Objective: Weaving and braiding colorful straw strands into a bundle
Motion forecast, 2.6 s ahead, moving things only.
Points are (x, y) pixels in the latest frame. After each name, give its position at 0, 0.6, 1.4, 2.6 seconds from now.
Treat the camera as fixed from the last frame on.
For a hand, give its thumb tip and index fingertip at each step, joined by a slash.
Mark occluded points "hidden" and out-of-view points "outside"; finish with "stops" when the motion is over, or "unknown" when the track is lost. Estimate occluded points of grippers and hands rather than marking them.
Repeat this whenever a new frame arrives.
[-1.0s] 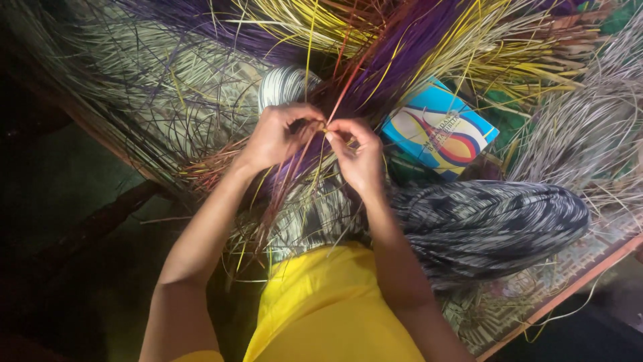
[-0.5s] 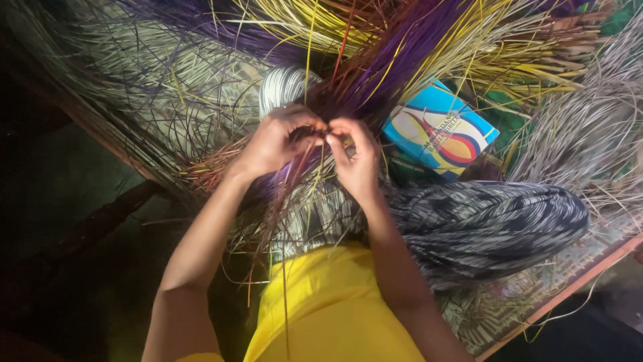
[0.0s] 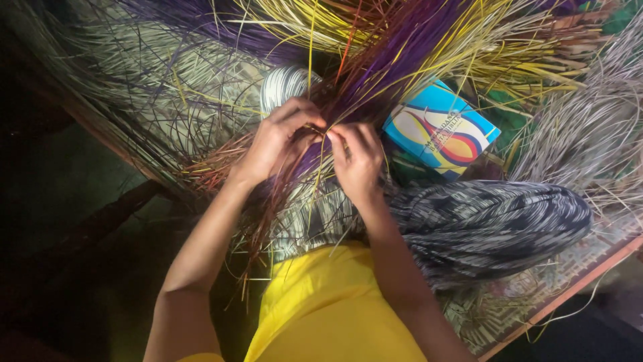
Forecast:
left hand: (322, 135)/(324, 126) (320, 135)/(304, 110) (322, 146)/(309, 133) (322, 140)/(305, 124)
right hand: (331, 133)/(333, 130) (332, 137)/(331, 139) (336, 140)/(325, 134) (364, 91)/(381, 65)

